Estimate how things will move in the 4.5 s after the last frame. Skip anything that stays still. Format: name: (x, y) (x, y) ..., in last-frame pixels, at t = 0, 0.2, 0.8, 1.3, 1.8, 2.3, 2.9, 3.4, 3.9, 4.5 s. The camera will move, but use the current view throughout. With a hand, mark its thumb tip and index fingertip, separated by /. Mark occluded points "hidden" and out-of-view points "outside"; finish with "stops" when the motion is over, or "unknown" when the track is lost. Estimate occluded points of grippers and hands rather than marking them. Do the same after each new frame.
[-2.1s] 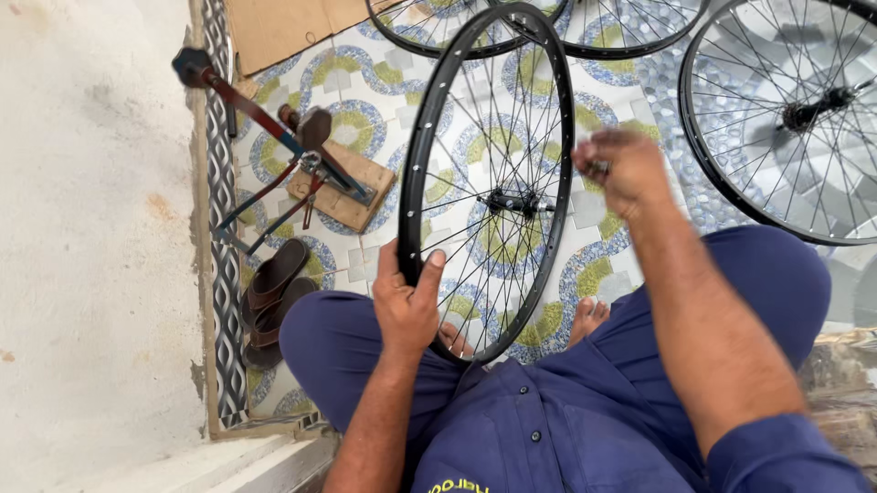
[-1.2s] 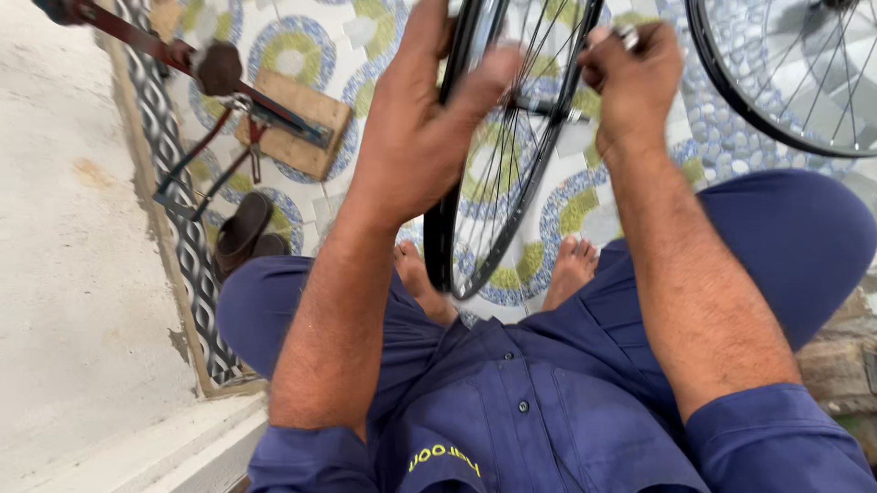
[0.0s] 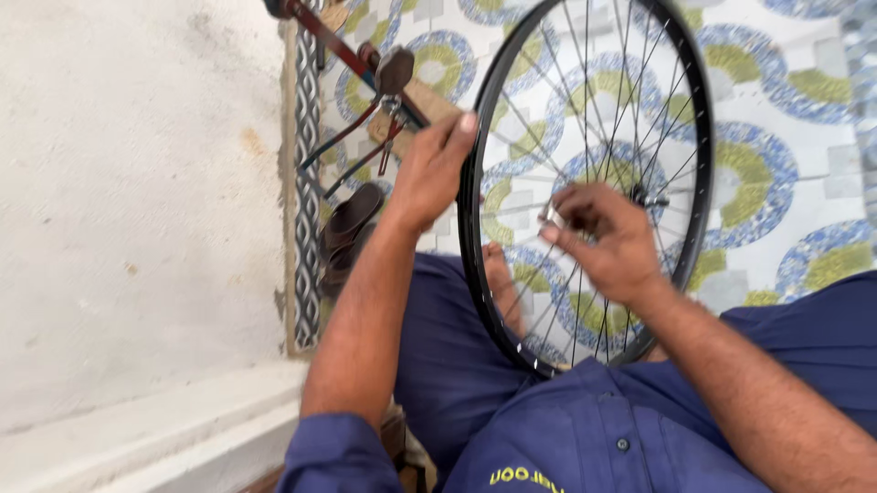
black spoked bicycle wheel: (603, 192) (587, 196) (532, 203) (558, 181) (573, 165) (575, 170) (571, 175) (568, 175) (573, 171) (572, 185)
small round silver spoke wrench: (552, 215) (573, 214) (557, 204) (489, 249) (490, 247) (474, 254) (474, 269) (483, 257) (510, 244) (540, 235)
left hand: (477, 116)/(486, 134) (488, 148)/(503, 136) (507, 145)/(499, 130) (463, 130)/(451, 121) (469, 123)/(447, 126) (453, 115)/(447, 131) (450, 122)/(443, 138) (450, 128)/(443, 142) (443, 117)/(440, 127) (450, 131)/(442, 151)
right hand: (549, 234)/(561, 217) (568, 229)/(578, 210) (552, 214)/(563, 208) (490, 275)/(490, 250) (497, 269)/(490, 246) (479, 274)/(475, 252) (478, 292)/(465, 255) (488, 272)/(484, 253) (502, 248)/(506, 245) (513, 241)/(527, 230)

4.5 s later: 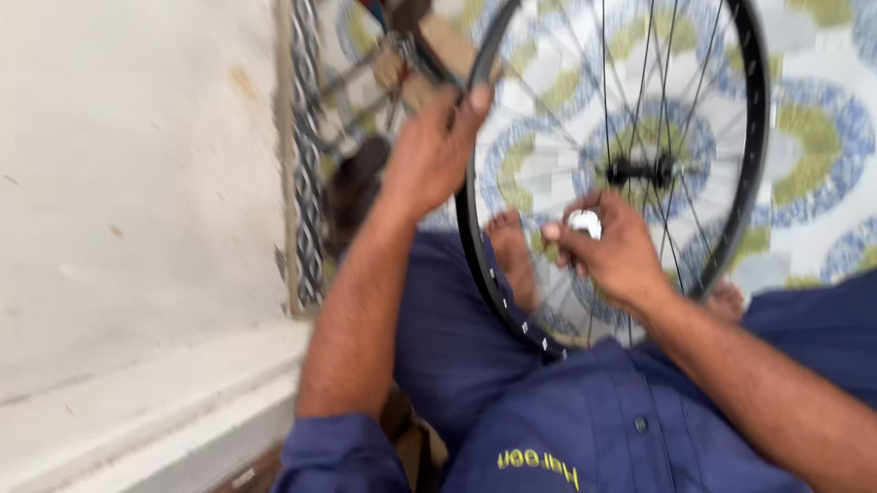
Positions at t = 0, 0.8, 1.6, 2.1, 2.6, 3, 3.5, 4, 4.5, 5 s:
black spoked bicycle wheel: (636, 171) (641, 166) (646, 165) (637, 158) (626, 155) (619, 145) (612, 150) (632, 156) (642, 156) (644, 159)
small round silver spoke wrench: (584, 225) (542, 229) (565, 227) (548, 224) (535, 235) (489, 245) (490, 249) (498, 254) (521, 221) (501, 243)
left hand: (486, 99)/(470, 118) (500, 149)/(475, 125) (494, 90)/(472, 52) (494, 84)/(472, 43) (484, 81)/(479, 43) (480, 75)/(469, 31) (476, 85)/(464, 38) (499, 70)/(487, 42) (483, 123)/(467, 82) (490, 95)/(471, 124)
right hand: (550, 230)/(568, 216) (551, 244)/(550, 223) (548, 261)/(567, 222) (534, 262)/(553, 230) (533, 258)/(538, 237) (487, 250)/(485, 233) (496, 277)/(484, 250) (504, 277)/(495, 247) (523, 243)/(523, 221) (503, 255)/(505, 221)

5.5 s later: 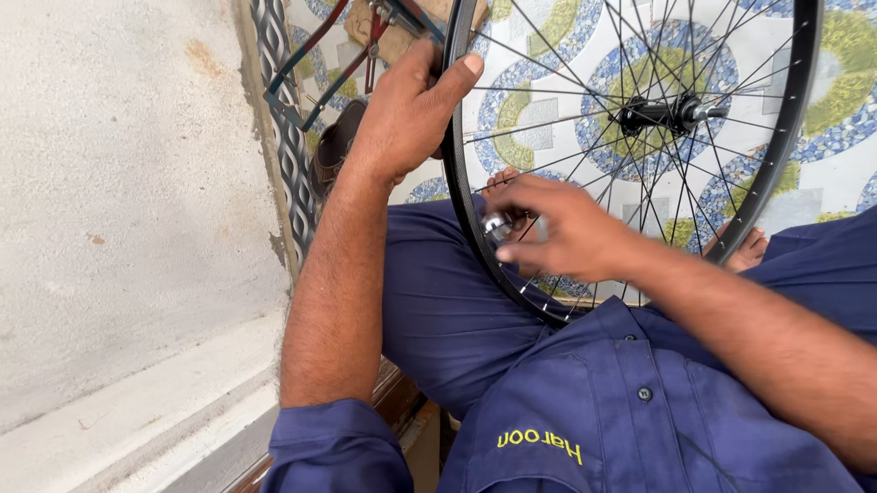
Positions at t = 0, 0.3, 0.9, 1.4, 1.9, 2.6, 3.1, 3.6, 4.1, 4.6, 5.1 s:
small round silver spoke wrench: (497, 226) (498, 226) (499, 224) (527, 204) (495, 214) stops
left hand: (473, 59)/(457, 78) (476, 60)/(457, 82) (474, 49)/(455, 75) (471, 88)/(433, 10) (477, 99)/(442, 26) (479, 97)/(442, 24) (482, 98)/(452, 31) (481, 101)/(450, 32) (478, 103)/(452, 39) (479, 100)/(456, 43) (485, 95)/(455, 28)
right hand: (506, 255)/(492, 211) (509, 247)/(494, 207) (502, 251)/(493, 218) (540, 230)/(536, 204) (504, 237)/(508, 221) (494, 227)/(487, 198) (498, 252)/(494, 226) (495, 228)/(490, 194) (506, 250)/(503, 232) (503, 236)/(496, 203) (502, 254)/(484, 210)

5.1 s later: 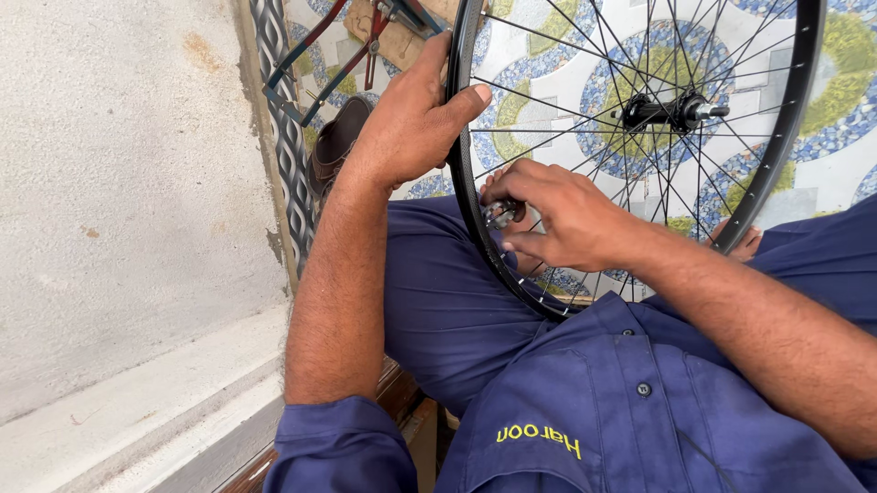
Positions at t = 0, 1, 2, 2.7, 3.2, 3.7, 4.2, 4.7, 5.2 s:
small round silver spoke wrench: (500, 212) (495, 217) (504, 215) (505, 213) (503, 231) (499, 206) (498, 206) (510, 211) (505, 215)
left hand: (491, 86)/(461, 19) (483, 92)/(457, 28) (483, 94)/(459, 42) (486, 94)/(460, 34) outside (484, 110)/outside (487, 113)/(455, 3) (495, 111)/outside (498, 108)/outside
right hand: (507, 246)/(489, 202) (493, 214)/(489, 199) (510, 237)/(494, 192) (507, 244)/(490, 190) (504, 250)/(492, 217) (508, 232)/(503, 206) (508, 241)/(489, 195) (515, 220)/(520, 190) (516, 236)/(505, 211)

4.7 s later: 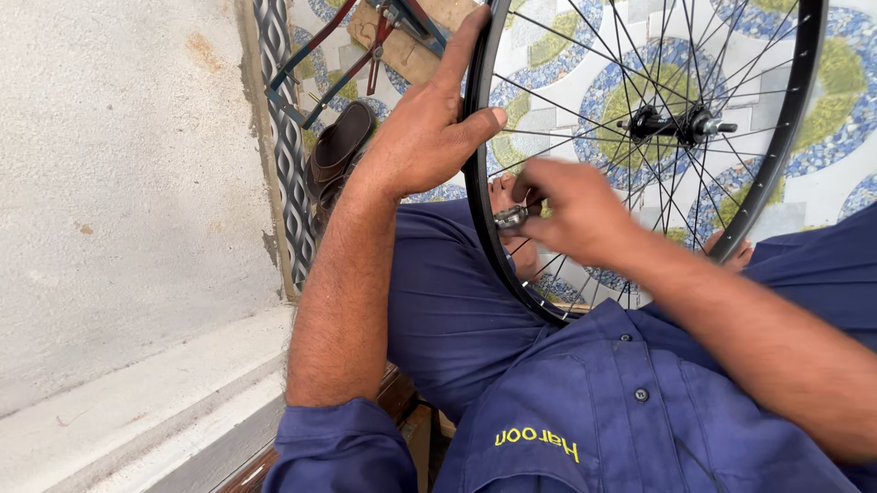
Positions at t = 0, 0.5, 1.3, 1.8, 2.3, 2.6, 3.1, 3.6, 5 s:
left hand: (500, 119)/(476, 7) (502, 117)/(477, 8) (504, 116)/(480, 6) (514, 49)/outside (490, 119)/(462, 20) (494, 116)/(465, 19) (492, 118)/(468, 21) (497, 119)/(472, 21) (497, 123)/(470, 31)
right hand: (517, 226)/(522, 198) (520, 242)/(509, 216) (507, 224)/(510, 186) (511, 252)/(493, 201) (526, 227)/(526, 203) (517, 226)/(503, 217) (505, 234)/(517, 207) (509, 243)/(494, 194) (521, 240)/(512, 221)

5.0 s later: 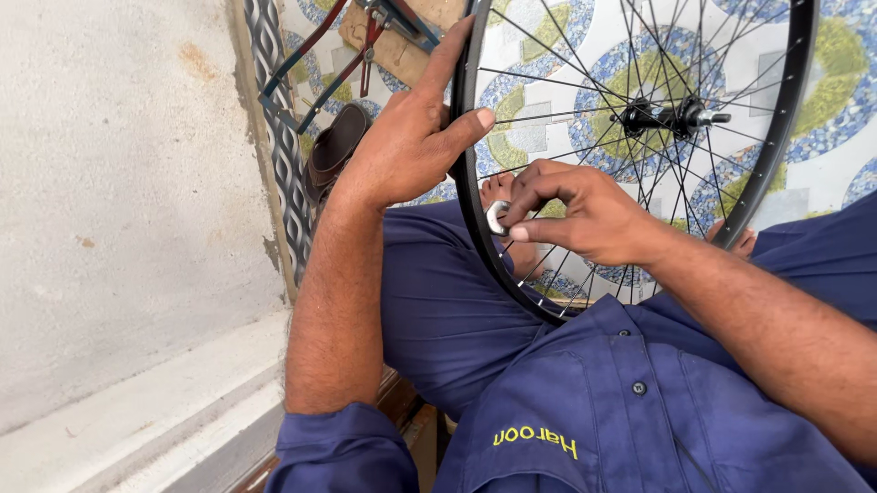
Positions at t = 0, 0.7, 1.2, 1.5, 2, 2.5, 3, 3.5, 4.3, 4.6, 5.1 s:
black spoked bicycle wheel: (658, 116) (657, 117) (658, 112) (662, 111) (662, 121) (654, 105) (648, 114) (658, 113) (659, 115) (675, 109) (665, 112)
small round silver spoke wrench: (499, 216) (503, 217) (501, 215) (503, 213) (502, 220) (518, 185) (500, 211) (501, 209) (494, 210) (506, 205) (535, 230)
left hand: (486, 122)/(456, 30) (490, 120)/(463, 22) (492, 117)/(460, 19) (487, 118)/(460, 23) (500, 68)/outside (480, 116)/(454, 19) (489, 115)/(457, 14) (487, 122)/(459, 25) (490, 121)/(459, 26) (500, 103)/(474, 5) (486, 116)/(465, 26)
right hand: (514, 240)/(505, 220) (505, 233)/(513, 199) (502, 246)/(491, 209) (506, 245)/(488, 196) (508, 232)/(500, 218) (530, 209)/(526, 188) (502, 218)/(498, 184) (505, 239)/(493, 189) (504, 224)/(494, 206) (510, 228)/(495, 183) (546, 236)/(528, 220)

